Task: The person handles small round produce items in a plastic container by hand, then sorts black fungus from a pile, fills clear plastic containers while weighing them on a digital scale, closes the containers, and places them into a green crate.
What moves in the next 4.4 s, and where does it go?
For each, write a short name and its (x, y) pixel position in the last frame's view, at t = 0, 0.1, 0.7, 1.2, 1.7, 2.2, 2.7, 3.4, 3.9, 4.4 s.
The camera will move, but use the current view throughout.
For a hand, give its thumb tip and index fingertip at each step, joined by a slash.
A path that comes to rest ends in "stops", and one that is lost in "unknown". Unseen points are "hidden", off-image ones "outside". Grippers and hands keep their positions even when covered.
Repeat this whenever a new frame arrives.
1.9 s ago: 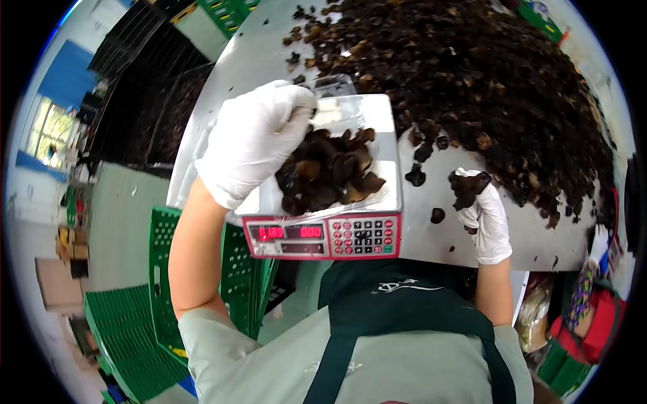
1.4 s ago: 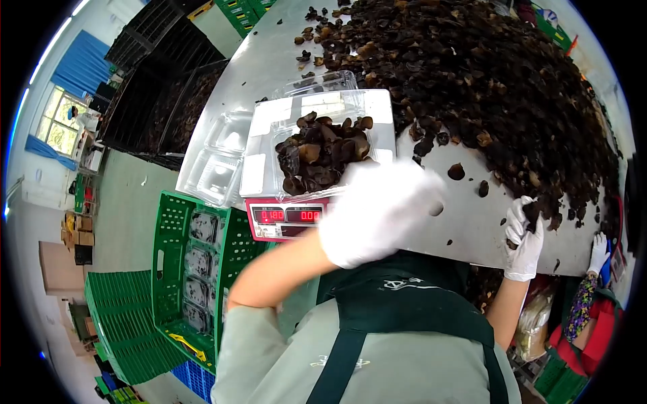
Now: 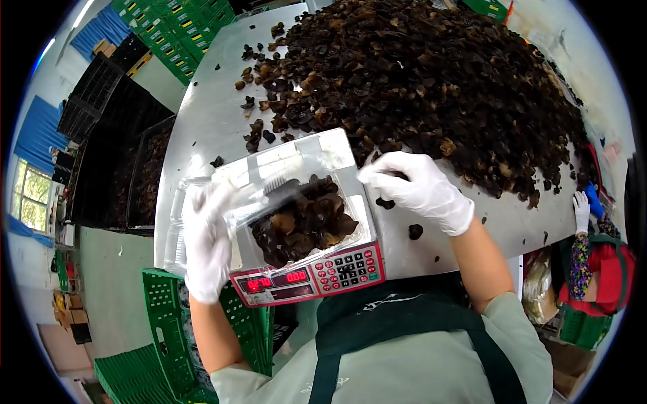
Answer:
clear plastic clamshell container: (298, 217) (300, 215) (297, 217) (298, 216) (313, 251) (269, 324) (201, 383) hidden hidden hidden
clear plastic clamshell container: (180, 222) (180, 222) (180, 222) (180, 222) (180, 222) (180, 222) (180, 222) (180, 222) (181, 220) (178, 162)
small clump of black fungus: (394, 177) (394, 183) (392, 221) (390, 251) (390, 284) (345, 299) (302, 311) (439, 265) (484, 241) hidden
left hand: (234, 212)/(227, 185) (245, 229)/(237, 219) (255, 265)/(257, 231) (270, 272)/(245, 235) (280, 323)/(250, 284) (237, 360)/(227, 321) (198, 400)/(197, 390) (207, 250)/(205, 243) (207, 247)/(205, 241) (186, 232)/(180, 221)
right hand: (371, 184)/(363, 185) (379, 205)/(380, 212) (361, 246)/(352, 223) (358, 229)/(361, 249) (368, 267)/(369, 280) (289, 334)/(299, 338) (274, 297)/(272, 296) (422, 245)/(412, 248) (479, 223)/(474, 226) (477, 173)/(476, 167)

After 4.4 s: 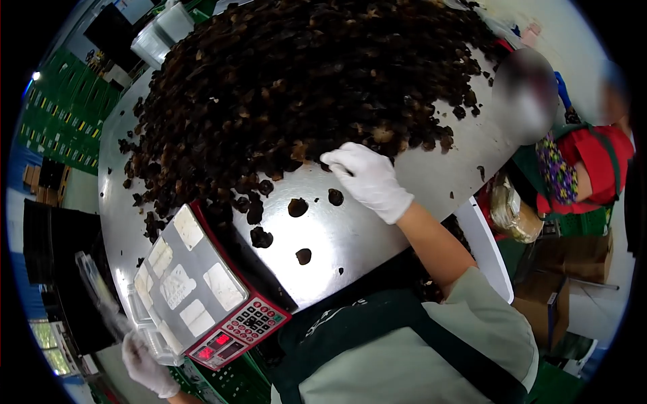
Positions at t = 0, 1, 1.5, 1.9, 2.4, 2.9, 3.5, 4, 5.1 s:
clear plastic clamshell container: (104, 295) (194, 263) stops
handful of black fungus: hidden hidden (370, 144) (375, 137) (215, 259) (207, 293) (202, 276) stops
left hand: (136, 340)/(129, 333) (261, 306)/(266, 292) (231, 326)/(227, 316) (183, 342)/(175, 327) (213, 329)/(186, 321) (166, 308)/(157, 305) (223, 317)/(202, 292) (224, 317)/(191, 295) (188, 321)/(160, 310)
right hand: (334, 168)/(332, 160) (439, 178)/(435, 155) (362, 144)/(362, 134) (363, 105)/(355, 111) (151, 265)/(158, 270) (155, 311)/(151, 295) (369, 270)/(358, 256) (305, 166)/(295, 121) (158, 234)/(162, 232)

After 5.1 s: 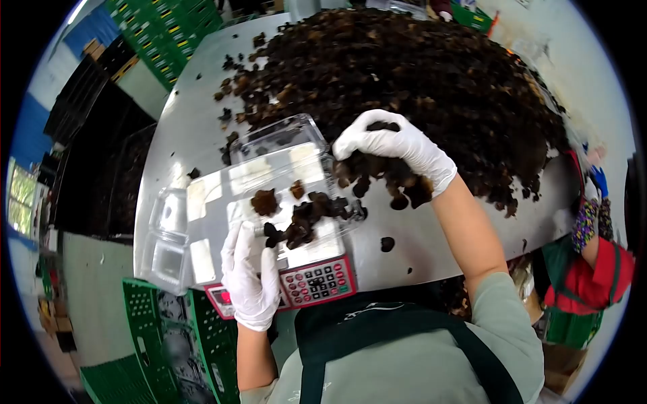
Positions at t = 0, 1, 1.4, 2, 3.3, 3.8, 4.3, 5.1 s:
handful of black fungus: (382, 172) (300, 208) (300, 208) (300, 208) hidden hidden hidden hidden
handful of black fungus: hidden hidden hidden (403, 165) (307, 193) (307, 193) hidden hidden
left hand: (265, 252)/(246, 223) (219, 246)/(189, 222) (291, 239)/(282, 182) (296, 224)/(279, 173) (214, 242)/(192, 211) (201, 235)/(169, 204) (308, 225)/(304, 182) (292, 217)/(287, 196)
right hand: (355, 143)/(345, 145) (455, 174)/(461, 158) (458, 166)/(456, 157) (420, 128)/(394, 137) (372, 197)/(364, 190) (371, 219)/(369, 211) (357, 233)/(354, 214) (328, 199)/(319, 183)

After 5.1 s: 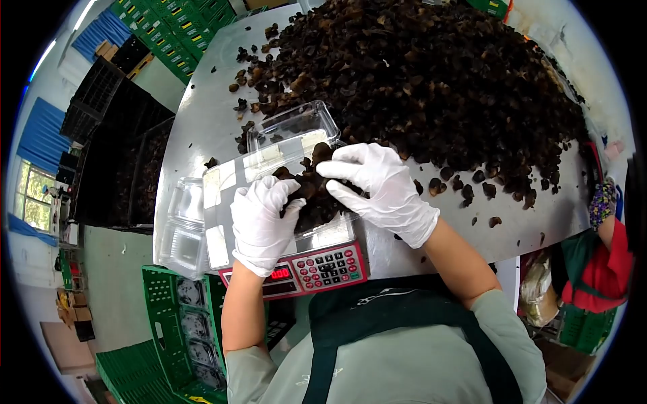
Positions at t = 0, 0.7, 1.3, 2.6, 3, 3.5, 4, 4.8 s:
clear plastic clamshell container: (308, 180) (308, 180) (308, 180) (315, 186) (324, 226) (260, 260) (219, 322) hidden
small clump of black fungus: hidden (412, 165) (422, 216) hidden hidden (343, 281) (295, 297) (408, 255)
left hand: (301, 202)/(296, 182) (267, 193)/(253, 150) (308, 215)/(304, 151) (278, 236)/(260, 197) (292, 286)/(265, 250) (244, 325)/(220, 287) (189, 338)/(187, 311) (196, 256)/(189, 244)
right hand: (335, 184)/(326, 169) (424, 164)/(409, 142) (407, 202)/(395, 188) (368, 203)/(364, 222) (381, 240)/(381, 251) (314, 263)/(322, 266) (271, 283)/(277, 286) (436, 218)/(430, 219)

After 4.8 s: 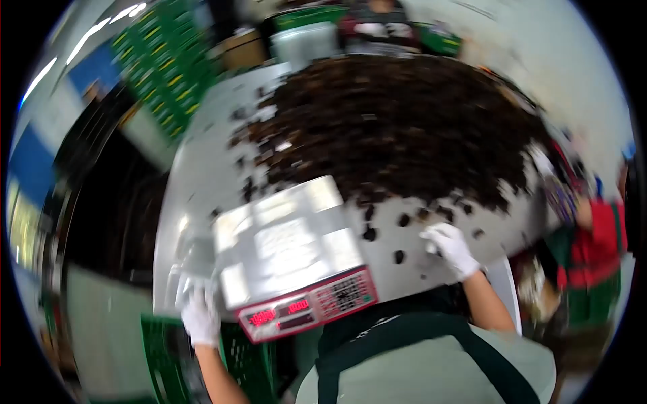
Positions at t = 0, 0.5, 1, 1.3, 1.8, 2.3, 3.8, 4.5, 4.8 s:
clear plastic clamshell container: (192, 268) (189, 269) (288, 234) (301, 226) (302, 231) stops
small clump of black fungus: (411, 269) (441, 250) hidden hidden hidden hidden hidden hidden hidden
handful of black fungus: hidden hidden hidden hidden (447, 170) (370, 181) (287, 253) (308, 244) (308, 244)
left hand: (207, 297)/(199, 286) (178, 277)/(171, 270) (305, 272)/(298, 254) (319, 276)/(307, 249) (267, 276)/(275, 252) (298, 285)/(308, 266) (267, 269)/(267, 260) (320, 258)/(312, 233) (332, 264)/(319, 241)
right hand: (429, 236)/(423, 238) (432, 248)/(430, 246) (456, 205)/(460, 188) (425, 198)/(429, 167) (450, 164)/(449, 161) (380, 173)/(370, 169) (317, 244)/(280, 215) (459, 261)/(444, 249) (469, 245)/(475, 215)

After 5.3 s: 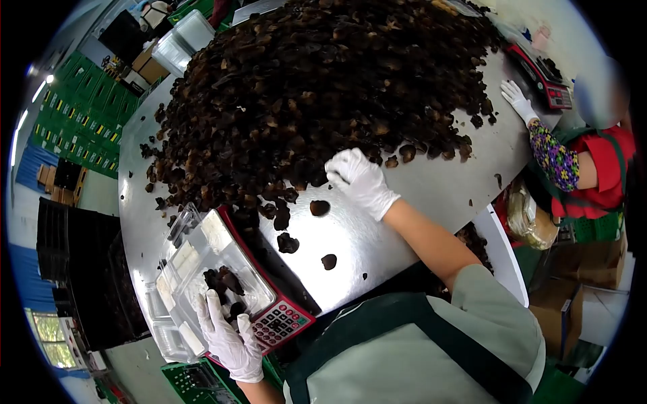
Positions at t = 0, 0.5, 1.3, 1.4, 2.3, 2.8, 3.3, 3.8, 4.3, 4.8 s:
handful of black fungus: hidden hidden hidden hidden (261, 170) (288, 198) (344, 185) (369, 180) (385, 169) (380, 187)
right hand: (328, 183)/(326, 167) (292, 145)/(290, 131) (292, 102)/(281, 73) (286, 115)/(270, 82) (246, 144)/(239, 150) (268, 168)/(261, 176) (340, 157)/(320, 163) (366, 152)/(346, 158) (395, 139)/(374, 144) (387, 150)/(365, 164)

